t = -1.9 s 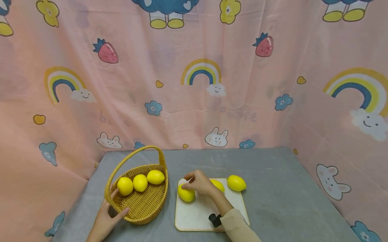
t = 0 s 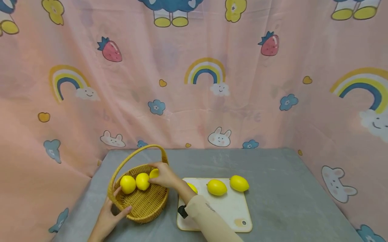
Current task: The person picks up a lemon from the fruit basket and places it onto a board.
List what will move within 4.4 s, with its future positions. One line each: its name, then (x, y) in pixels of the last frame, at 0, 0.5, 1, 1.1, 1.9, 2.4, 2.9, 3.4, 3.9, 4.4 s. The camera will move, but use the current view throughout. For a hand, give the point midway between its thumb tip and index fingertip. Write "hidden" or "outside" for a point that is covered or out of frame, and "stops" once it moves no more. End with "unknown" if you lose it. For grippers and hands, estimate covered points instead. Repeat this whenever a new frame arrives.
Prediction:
yellow lemon: (156, 175) (153, 175) (154, 182) (154, 183) (150, 193) (162, 190) (194, 196) (219, 210) (232, 215) (238, 214)
right hand: (154, 171) (152, 172) (157, 181) (157, 183) (152, 191) (164, 187) (196, 191) (220, 204) (233, 210) (238, 209)

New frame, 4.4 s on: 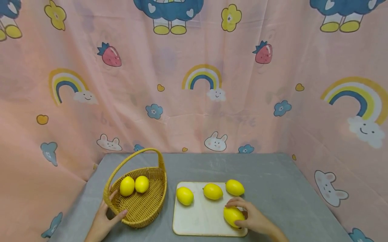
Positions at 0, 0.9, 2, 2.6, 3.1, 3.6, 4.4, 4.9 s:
right hand: (234, 212) (234, 213) (232, 202) (200, 188) (166, 187) (146, 186) (140, 184) (140, 188)

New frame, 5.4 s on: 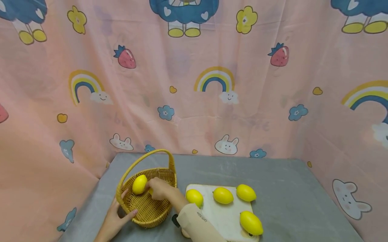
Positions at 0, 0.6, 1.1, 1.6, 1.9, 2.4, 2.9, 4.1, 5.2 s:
yellow lemon: (151, 192) (154, 200) (153, 201) (153, 203) (153, 203) (158, 199) (165, 198) (195, 209) (221, 221)
right hand: (156, 192) (157, 200) (157, 203) (156, 204) (155, 202) (159, 195) (166, 193) (196, 208) (221, 218)

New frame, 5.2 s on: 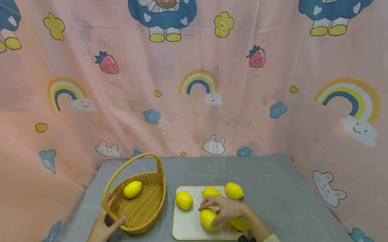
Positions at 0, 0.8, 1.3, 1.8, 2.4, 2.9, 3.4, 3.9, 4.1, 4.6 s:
yellow lemon: (209, 219) (212, 222) (212, 222) (213, 223) (210, 228) (211, 225) (214, 222) stops
right hand: (209, 217) (212, 220) (213, 220) (213, 219) (211, 224) (212, 222) (215, 220) (211, 215) (205, 207) (170, 194)

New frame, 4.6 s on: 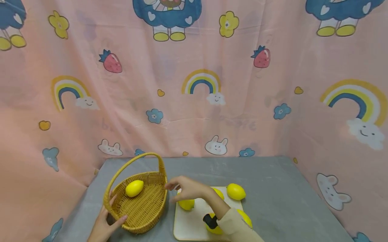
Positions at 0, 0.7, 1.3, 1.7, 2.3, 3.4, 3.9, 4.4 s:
yellow lemon: (135, 188) (133, 187) (131, 190) (139, 207) (141, 215) (140, 215) (143, 212) (151, 212)
right hand: (172, 194) (135, 186) (136, 193) (143, 210) (144, 214) (142, 215) (143, 209) (151, 210)

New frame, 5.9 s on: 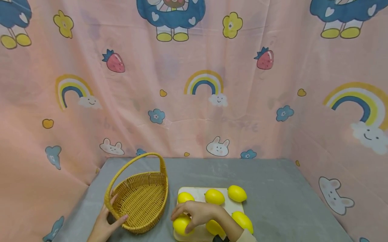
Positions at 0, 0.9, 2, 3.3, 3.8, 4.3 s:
yellow lemon: (183, 225) (184, 225) (185, 223) (186, 226) (187, 225) (191, 222)

